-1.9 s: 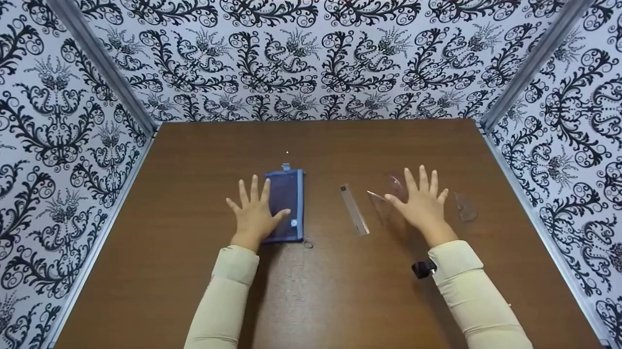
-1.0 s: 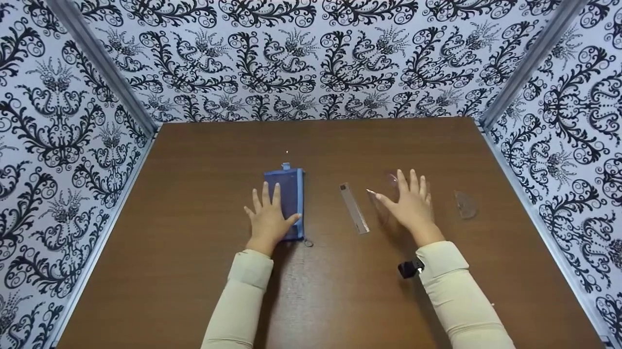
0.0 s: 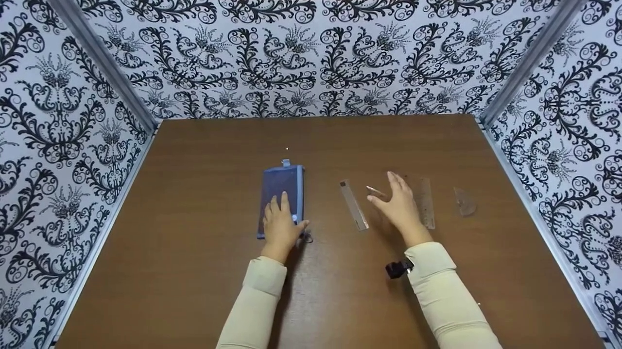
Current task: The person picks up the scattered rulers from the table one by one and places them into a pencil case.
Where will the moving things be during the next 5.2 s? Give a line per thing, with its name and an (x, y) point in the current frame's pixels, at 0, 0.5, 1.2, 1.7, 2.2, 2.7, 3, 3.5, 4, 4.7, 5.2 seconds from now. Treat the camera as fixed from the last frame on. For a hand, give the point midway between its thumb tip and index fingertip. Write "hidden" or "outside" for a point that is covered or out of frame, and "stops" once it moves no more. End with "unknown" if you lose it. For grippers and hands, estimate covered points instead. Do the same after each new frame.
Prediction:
left hand: (297, 209) (298, 214) (301, 222) (299, 224) (298, 224) (297, 222) stops
right hand: (381, 187) (375, 191) (370, 194) (368, 195) unknown

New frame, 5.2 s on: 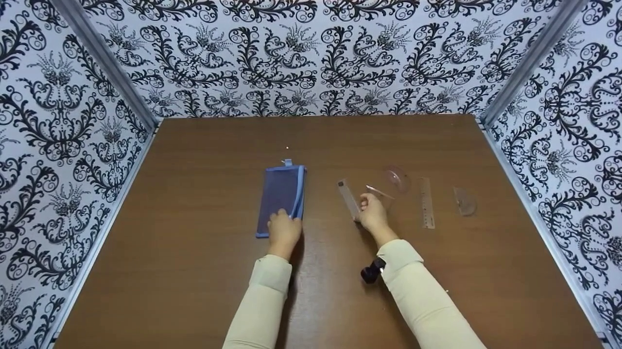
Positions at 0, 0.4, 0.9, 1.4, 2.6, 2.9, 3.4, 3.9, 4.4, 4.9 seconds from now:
frosted straight ruler with dark mark: (351, 204) (349, 204) (350, 204) (350, 203) (348, 201) (348, 201) (342, 196) (334, 195) (327, 197) (320, 199)
right hand: (360, 211) (361, 210) (361, 213) (361, 213) (357, 210) (355, 208) (350, 205) (342, 204) (335, 205) (328, 206)

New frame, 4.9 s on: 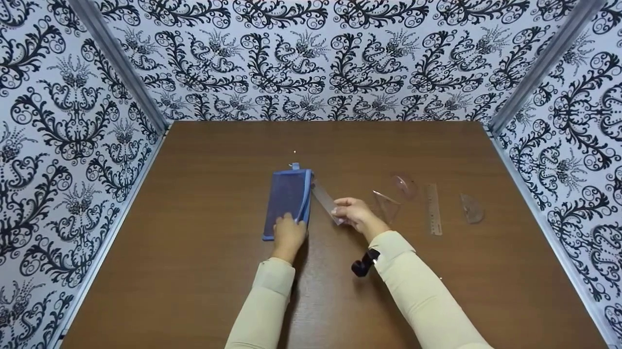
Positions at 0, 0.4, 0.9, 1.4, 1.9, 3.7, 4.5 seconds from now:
frosted straight ruler with dark mark: (327, 203) (322, 203) (313, 204) (308, 204) (306, 205) hidden (297, 202)
right hand: (335, 210) (330, 210) (323, 212) (318, 212) (316, 211) unknown

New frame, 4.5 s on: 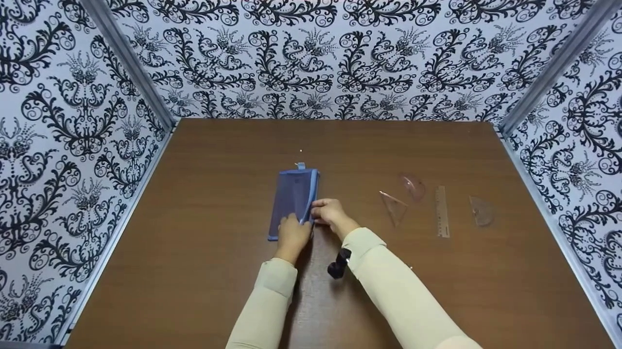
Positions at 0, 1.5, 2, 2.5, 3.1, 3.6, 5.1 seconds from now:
right hand: (313, 211) (335, 198) (344, 196) (353, 194) (370, 194) unknown

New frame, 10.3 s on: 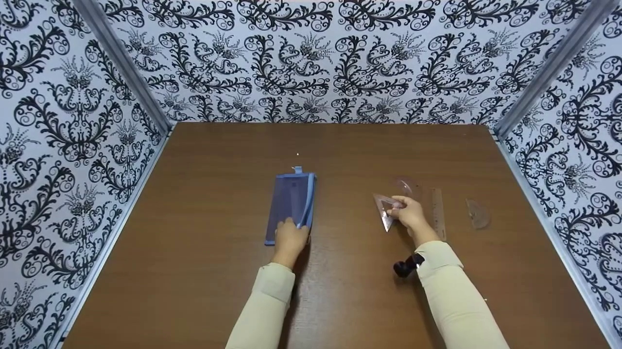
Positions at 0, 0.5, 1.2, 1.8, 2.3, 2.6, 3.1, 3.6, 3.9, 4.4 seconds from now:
clear pink triangle ruler: (387, 208) (382, 207) (374, 205) (366, 204) (358, 205) (352, 206) (339, 208) (329, 212) (325, 213) (319, 213)
right hand: (392, 208) (388, 206) (380, 203) (373, 203) (364, 204) (358, 205) (345, 206) (334, 209) (329, 210) (323, 209)

